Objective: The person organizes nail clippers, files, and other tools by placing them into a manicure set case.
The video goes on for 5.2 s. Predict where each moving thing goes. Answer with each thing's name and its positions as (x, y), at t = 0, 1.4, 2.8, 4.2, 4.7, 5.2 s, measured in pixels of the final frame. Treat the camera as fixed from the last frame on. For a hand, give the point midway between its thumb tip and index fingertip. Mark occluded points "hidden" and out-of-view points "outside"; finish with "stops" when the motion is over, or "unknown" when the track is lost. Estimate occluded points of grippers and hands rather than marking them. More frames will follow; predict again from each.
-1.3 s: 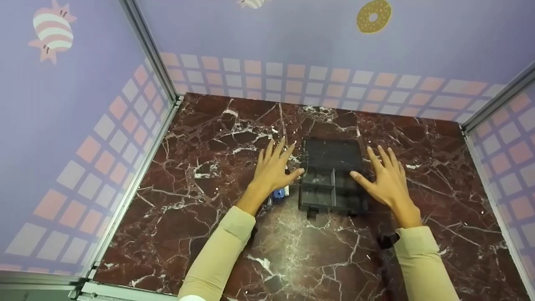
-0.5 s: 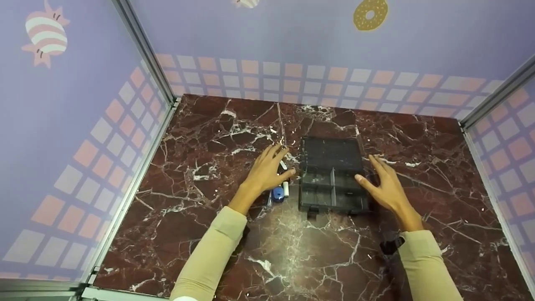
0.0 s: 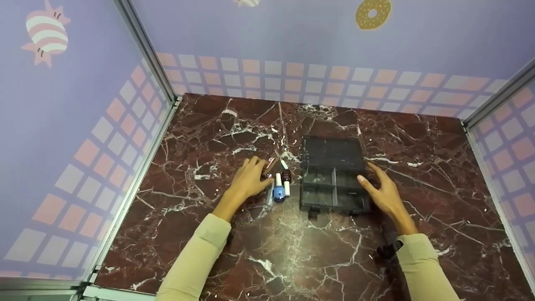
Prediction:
silver metal nail file: hidden hidden (295, 173) (327, 190) (321, 197) (318, 199)
left hand: (268, 168) (260, 179) (288, 172) (318, 188) (315, 187) (296, 179)

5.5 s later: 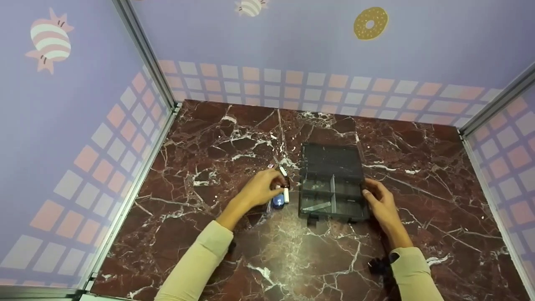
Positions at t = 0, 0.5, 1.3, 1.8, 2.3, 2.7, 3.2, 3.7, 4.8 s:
silver metal nail file: (268, 201) (268, 201) (269, 195) (266, 193) (265, 194) (267, 193) (274, 192) (300, 187) (326, 196)
left hand: (281, 184) (268, 188) (269, 191) (263, 190) (261, 191) (260, 190) (270, 188) (292, 185) (317, 193)

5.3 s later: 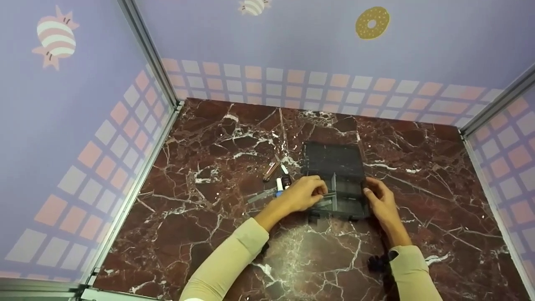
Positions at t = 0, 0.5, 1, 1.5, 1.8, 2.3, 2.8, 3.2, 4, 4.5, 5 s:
silver metal nail file: (261, 196) (261, 196) (261, 196) (261, 196) (261, 196) (266, 192) (264, 193) (265, 192) (265, 191) (270, 188) (291, 189)
left hand: (321, 192) (306, 181) (281, 179) (267, 185) (264, 187) (261, 190) (261, 191) (260, 190) (259, 187) (268, 185) (286, 185)

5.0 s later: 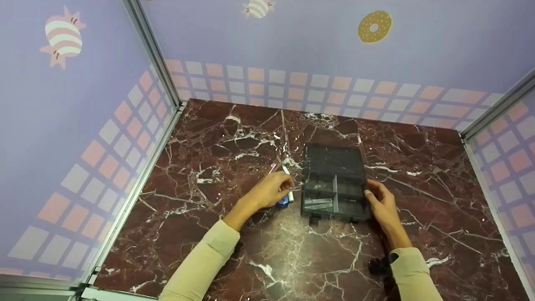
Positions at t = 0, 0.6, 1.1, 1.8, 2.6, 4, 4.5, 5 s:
silver metal nail file: (293, 189) (318, 191) (326, 192) (327, 197) (319, 198) stops
left hand: (288, 186) (311, 187) (319, 188) (322, 192) (308, 186) (273, 166) (271, 170) (268, 170)

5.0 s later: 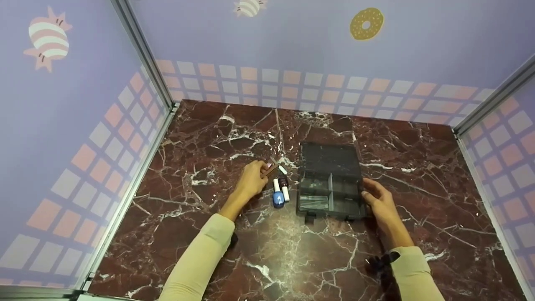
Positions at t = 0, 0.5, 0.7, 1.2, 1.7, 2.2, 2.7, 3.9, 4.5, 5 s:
copper-colored manicure tool: (272, 168) (277, 168) (286, 168) (307, 174) (320, 179) (322, 182) (322, 182) (313, 187) stops
left hand: (263, 170) (270, 167) (277, 168) (298, 172) (312, 177) (313, 179) (314, 180) (298, 172) (273, 162) (266, 164)

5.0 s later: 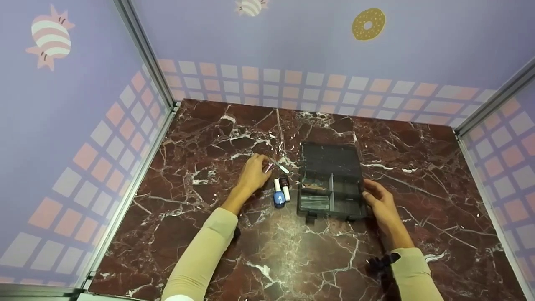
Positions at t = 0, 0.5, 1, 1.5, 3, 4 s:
small shiny nail clipper: (268, 168) (269, 168) (271, 168) (271, 168) (318, 175) (316, 181)
left hand: (267, 164) (264, 165) (264, 168) (268, 169) (313, 172) (307, 170)

